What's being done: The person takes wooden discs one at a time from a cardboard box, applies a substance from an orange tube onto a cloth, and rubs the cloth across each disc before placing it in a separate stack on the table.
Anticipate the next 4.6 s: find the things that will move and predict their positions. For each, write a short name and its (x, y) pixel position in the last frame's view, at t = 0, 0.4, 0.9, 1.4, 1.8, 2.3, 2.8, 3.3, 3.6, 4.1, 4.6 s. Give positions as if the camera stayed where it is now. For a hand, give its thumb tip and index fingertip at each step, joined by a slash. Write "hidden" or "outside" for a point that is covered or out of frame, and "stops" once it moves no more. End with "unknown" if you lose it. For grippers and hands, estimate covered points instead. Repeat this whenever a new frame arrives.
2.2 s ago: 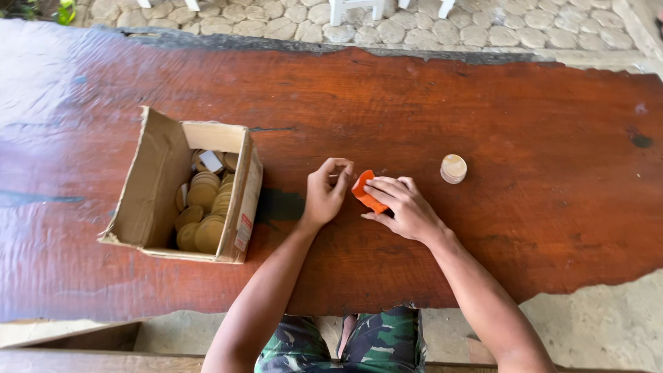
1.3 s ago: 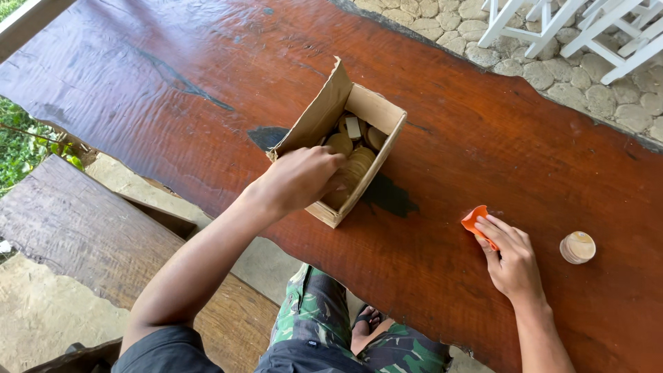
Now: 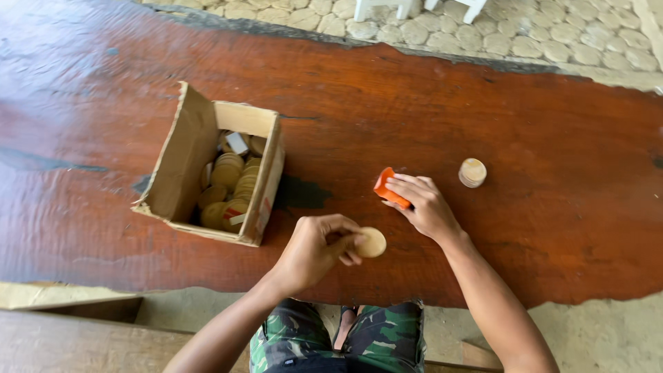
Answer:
orange sandpaper piece: (391, 188) (402, 181) (409, 174) (402, 175) (399, 177) (398, 178) (408, 172) (391, 184) (395, 181) (401, 175) (404, 174)
round wooden disc: (370, 242) (368, 183) (386, 168) stops
left hand: (361, 243)/(365, 238) (362, 180)/(359, 180) (381, 168)/(378, 170) stops
right hand: (387, 203)/(385, 185) (405, 190)/(397, 178) (408, 184)/(401, 171) (401, 192)/(392, 171) (402, 193)/(391, 173) (400, 198)/(386, 180) (407, 189)/(398, 169) (396, 204)/(383, 186) (402, 195)/(389, 176) (401, 197)/(388, 179) (407, 193)/(397, 171)

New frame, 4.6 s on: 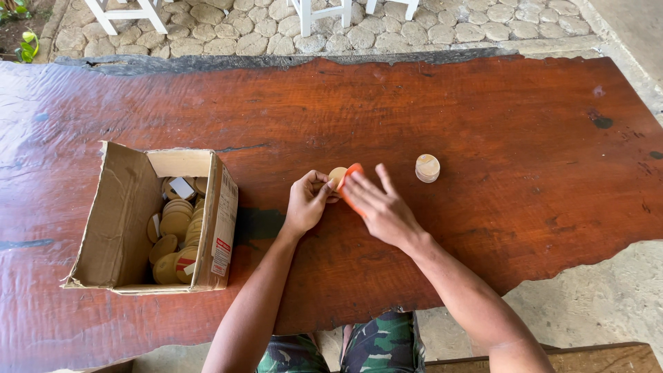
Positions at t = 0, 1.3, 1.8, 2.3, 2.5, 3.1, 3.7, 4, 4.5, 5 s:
orange sandpaper piece: (354, 185) (359, 183) (346, 199) (352, 188) (344, 202) (355, 186) (352, 188) (348, 190) stops
right hand: (362, 203)/(345, 184) (361, 203)/(346, 187) (355, 210)/(337, 198) (357, 210)/(340, 198) (353, 214)/(337, 204) (358, 207)/(342, 192) (358, 210)/(339, 194) (354, 211)/(339, 201) (358, 207)/(340, 191) (353, 211)/(337, 201)

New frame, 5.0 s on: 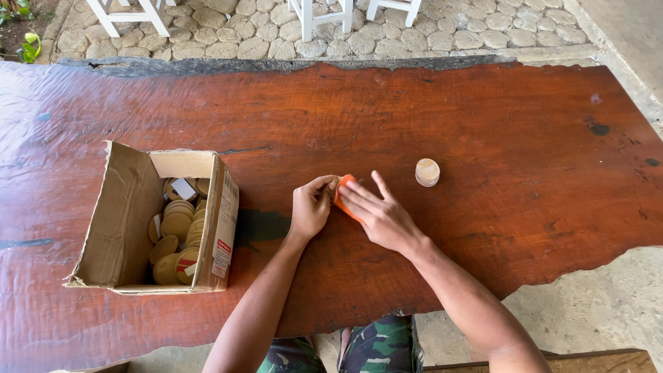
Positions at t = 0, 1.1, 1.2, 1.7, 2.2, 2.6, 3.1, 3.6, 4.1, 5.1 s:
right hand: (354, 214)/(338, 203) (360, 212)/(341, 197) (356, 216)/(339, 205) (357, 211)/(341, 201) (357, 215)/(340, 204) (355, 220)/(338, 210) (363, 210)/(345, 195) (356, 221)/(338, 209) (362, 208)/(347, 191) (360, 210)/(343, 194)

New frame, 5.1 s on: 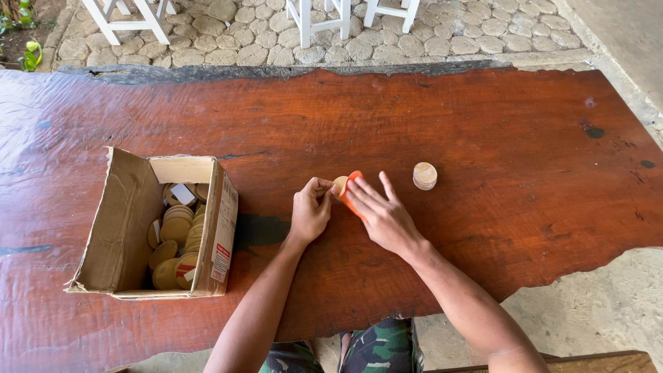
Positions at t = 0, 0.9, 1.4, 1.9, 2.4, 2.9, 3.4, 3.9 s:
orange sandpaper piece: (354, 191) (344, 205) (352, 192) (344, 205) (354, 191) (345, 203) (355, 190) (342, 204)
right hand: (358, 213)/(341, 197) (351, 220)/(335, 209) (359, 212)/(341, 196) (353, 221)/(335, 209) (361, 211)/(343, 193) (355, 217)/(337, 202) (358, 212)/(341, 196) (355, 217)/(336, 200)

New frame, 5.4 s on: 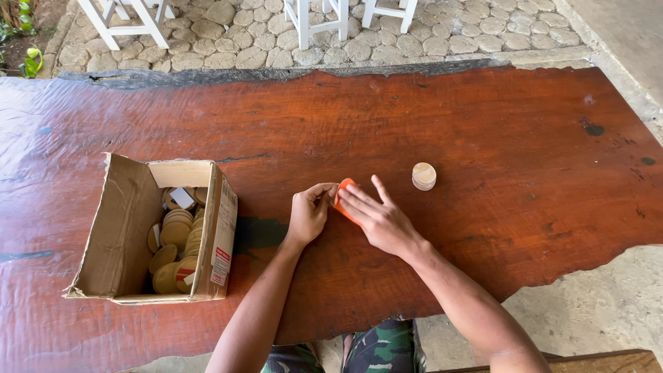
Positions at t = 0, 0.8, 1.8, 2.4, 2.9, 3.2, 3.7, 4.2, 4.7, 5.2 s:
orange sandpaper piece: (347, 199) (349, 198) (347, 200) (353, 192) (340, 208) (340, 208) (350, 192) (340, 210) (348, 196) (342, 206)
right hand: (356, 218)/(337, 204) (358, 214)/(342, 197) (358, 214)/(342, 198) (361, 212)/(345, 192) (345, 225)/(332, 211) (339, 227)/(332, 212) (346, 213)/(339, 194) (339, 227)/(331, 211) (347, 217)/(338, 199) (344, 225)/(335, 209)

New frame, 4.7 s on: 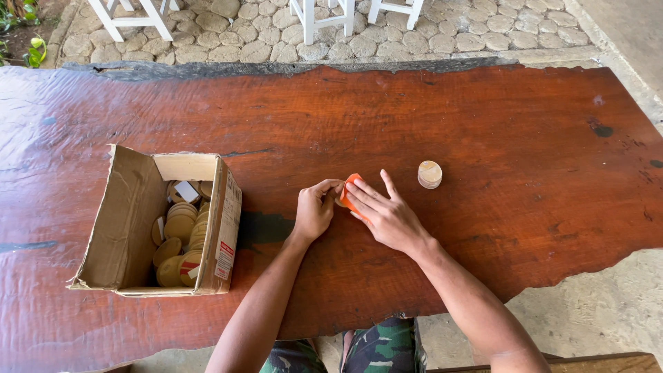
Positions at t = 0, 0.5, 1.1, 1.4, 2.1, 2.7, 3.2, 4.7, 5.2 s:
orange sandpaper piece: (353, 193) (347, 203) (347, 206) (346, 206) (343, 207) (342, 206) (350, 192) (354, 220) (354, 220)
round wooden disc: (344, 195) (345, 192) (342, 186) (342, 185) (345, 184) (346, 184) (346, 184) (357, 199) (407, 178)
left hand: (340, 187)/(348, 186) (337, 185)/(345, 184) (333, 180)/(337, 178) (332, 179)/(336, 177) (336, 182)/(336, 180) (337, 182)/(337, 182) (337, 182)/(337, 182) (350, 193)/(351, 189) (343, 184)/(346, 187)
right hand: (353, 214)/(344, 196) (349, 222)/(340, 206) (349, 221)/(340, 203) (347, 221)/(340, 202) (341, 228)/(336, 208) (341, 227)/(336, 208) (346, 219)/(341, 197) (349, 214)/(358, 179) (394, 191)/(410, 165)

